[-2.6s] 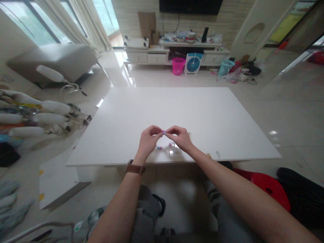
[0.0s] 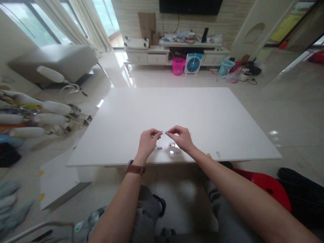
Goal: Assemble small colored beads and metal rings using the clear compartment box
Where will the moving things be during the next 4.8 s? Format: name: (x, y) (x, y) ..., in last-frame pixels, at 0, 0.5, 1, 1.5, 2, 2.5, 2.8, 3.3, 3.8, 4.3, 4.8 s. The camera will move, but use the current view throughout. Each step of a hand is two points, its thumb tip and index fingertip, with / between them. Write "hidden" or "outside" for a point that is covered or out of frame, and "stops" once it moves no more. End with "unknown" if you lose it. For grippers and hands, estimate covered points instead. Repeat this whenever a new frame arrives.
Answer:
small blue bead: (167, 133) (170, 134) (171, 144) stops
right hand: (167, 133)/(168, 134) (170, 135)/(170, 134) (172, 144)/(171, 145) (172, 146)/(171, 148) (172, 144)/(172, 146) (174, 145)/(172, 147) (174, 144)/(174, 146) (173, 145)/(173, 146) (172, 145)/(174, 146) (173, 141)/(173, 141) (164, 137)/(165, 137)

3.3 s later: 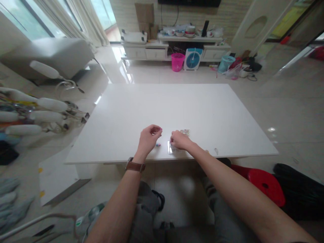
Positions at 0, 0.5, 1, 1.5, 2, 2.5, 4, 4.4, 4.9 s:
small pink bead: (161, 129) (161, 129) (162, 131) (163, 134) (168, 134) (173, 138) (171, 140) stops
left hand: (163, 131)/(162, 131) (163, 131)/(161, 131) (163, 131)/(162, 132) (164, 134)/(163, 135) (171, 147)/(168, 137) (171, 155)/(172, 144) (168, 154)/(169, 142) (169, 155)/(170, 141) (152, 147)/(158, 142)
right hand: (172, 142)/(172, 143) (171, 142)/(173, 143) (172, 138)/(171, 138) (162, 134)/(164, 134) (170, 134)/(169, 135) (173, 138)/(173, 140) (169, 141)/(171, 140) (171, 139)/(173, 138) (175, 137)/(174, 137)

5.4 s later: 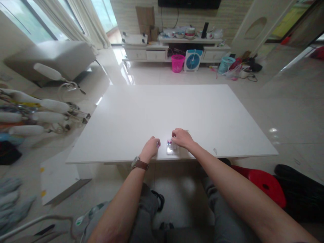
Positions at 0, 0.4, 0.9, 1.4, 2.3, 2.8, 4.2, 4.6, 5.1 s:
small purple bead: (158, 145) (158, 144) (159, 143) (159, 141) (165, 137) (165, 138) (171, 142) stops
left hand: (156, 146)/(160, 147) (159, 146)/(160, 147) (158, 146)/(161, 144) (159, 144)/(161, 141) (165, 139)/(165, 134) (164, 140)/(165, 134) (162, 143)/(170, 131) (156, 145)/(161, 139) (154, 146)/(159, 144)
right hand: (174, 138)/(173, 138) (174, 138)/(173, 138) (171, 139)/(172, 139) (171, 139)/(172, 139) (166, 139)/(164, 140) (167, 139)/(165, 140) (171, 143)/(171, 144) (171, 142)/(171, 143) (173, 143)/(170, 146)

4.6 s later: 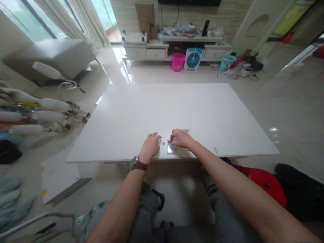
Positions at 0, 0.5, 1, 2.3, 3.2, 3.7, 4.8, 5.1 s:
small violet bead: hidden hidden hidden (159, 143) (158, 144) (158, 143) (166, 138) (166, 139)
left hand: (157, 144)/(161, 139) (154, 145)/(159, 143) (154, 146)/(159, 146) (154, 146)/(159, 146) (154, 146)/(159, 147) (154, 146)/(159, 147) (166, 139)/(165, 133) (166, 139)/(165, 132)
right hand: (172, 141)/(172, 142) (173, 143)/(171, 145) (173, 141)/(171, 144) (172, 142)/(170, 143) (174, 146)/(170, 145) (173, 144)/(170, 144) (167, 139)/(165, 138) (166, 141)/(166, 141)

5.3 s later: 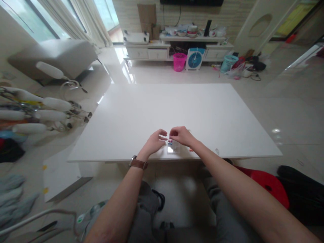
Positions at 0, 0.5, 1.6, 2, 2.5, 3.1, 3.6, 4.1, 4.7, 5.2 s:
small magenta bead: hidden hidden hidden hidden hidden (162, 141) (166, 137) (167, 135) (169, 140) (169, 140)
left hand: (167, 142)/(167, 136) (169, 154)/(170, 142) (170, 155)/(169, 143) (170, 155)/(169, 143) (165, 153)/(169, 140) (161, 144)/(165, 144) (164, 140)/(165, 134) (165, 139)/(166, 135) (171, 154)/(170, 144) (170, 155)/(169, 143)

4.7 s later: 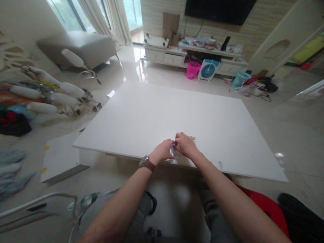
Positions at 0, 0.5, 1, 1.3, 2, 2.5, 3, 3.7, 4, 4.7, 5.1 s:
small green piece: hidden hidden hidden hidden (195, 154) (195, 154) (195, 154) (195, 151) (188, 145) (180, 149) (180, 149)
left hand: (174, 158)/(175, 148) (174, 159)/(174, 147) (174, 159)/(174, 146) (174, 159)/(174, 147) (174, 158)/(175, 146) (174, 158)/(179, 147) stops
right hand: (175, 145)/(176, 146) (174, 145)/(175, 147) (174, 145)/(175, 147) (175, 145)/(177, 144) (188, 141)/(188, 140) (201, 150)/(199, 149) (203, 152)/(199, 151) (198, 155)/(195, 153) (191, 147)/(187, 147) (185, 153)/(181, 153) (183, 151)/(181, 151)

